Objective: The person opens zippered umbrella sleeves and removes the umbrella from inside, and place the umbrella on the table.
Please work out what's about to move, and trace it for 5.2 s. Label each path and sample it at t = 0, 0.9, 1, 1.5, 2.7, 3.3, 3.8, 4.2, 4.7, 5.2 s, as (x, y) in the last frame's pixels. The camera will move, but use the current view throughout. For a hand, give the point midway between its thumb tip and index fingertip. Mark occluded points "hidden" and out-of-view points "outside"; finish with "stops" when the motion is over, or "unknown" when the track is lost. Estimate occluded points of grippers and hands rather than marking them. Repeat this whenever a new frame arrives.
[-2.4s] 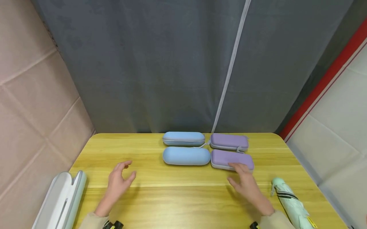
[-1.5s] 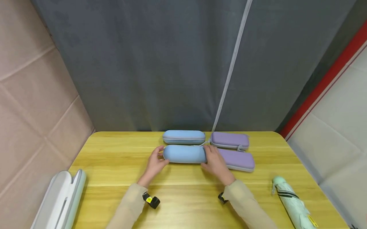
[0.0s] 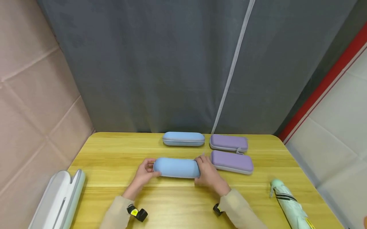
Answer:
light blue zippered umbrella case: (177, 168) (178, 179) (178, 179) (179, 179) (180, 181) (179, 180) stops
left hand: (157, 168) (160, 179) (161, 179) (163, 180) (163, 180) (162, 181) (161, 182) (162, 184) (163, 187) (165, 190)
right hand: (195, 171) (198, 175) (199, 173) (197, 172) (199, 174) (208, 183) (203, 188) (199, 187) (195, 187) (191, 187)

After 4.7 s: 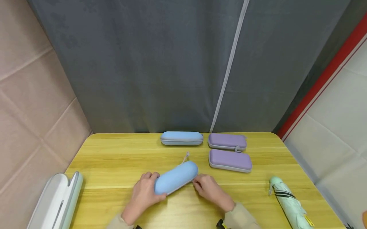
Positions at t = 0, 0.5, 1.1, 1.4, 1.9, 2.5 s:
light blue zippered umbrella case: (176, 179) (176, 179) (173, 187) (171, 188) (170, 188) hidden
left hand: (162, 187) (164, 191) (170, 195) (168, 192) (166, 167) unknown
right hand: (194, 186) (189, 186) (184, 189) stops

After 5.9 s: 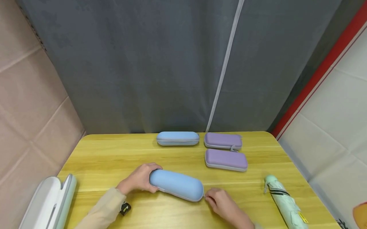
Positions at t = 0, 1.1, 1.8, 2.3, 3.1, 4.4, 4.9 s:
right hand: (205, 201) (203, 204) (203, 201) (204, 198) (200, 194) (174, 198) (189, 179)

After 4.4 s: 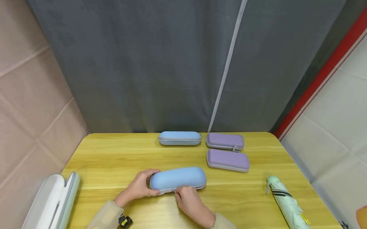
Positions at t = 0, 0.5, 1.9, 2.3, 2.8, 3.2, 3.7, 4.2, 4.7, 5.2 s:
light blue zippered umbrella case: (178, 179) (177, 180) (176, 186) (176, 186) (176, 186) (173, 185) (169, 185) (168, 185) (168, 184) (165, 185)
left hand: (161, 183) (160, 183) (173, 160) (177, 172) (177, 176) (173, 172) (166, 173) (165, 174) (162, 174) (159, 174)
right hand: (175, 197) (190, 179) (183, 210) (183, 209) (188, 193) (186, 186) (177, 178) (175, 182) (179, 179) (185, 177)

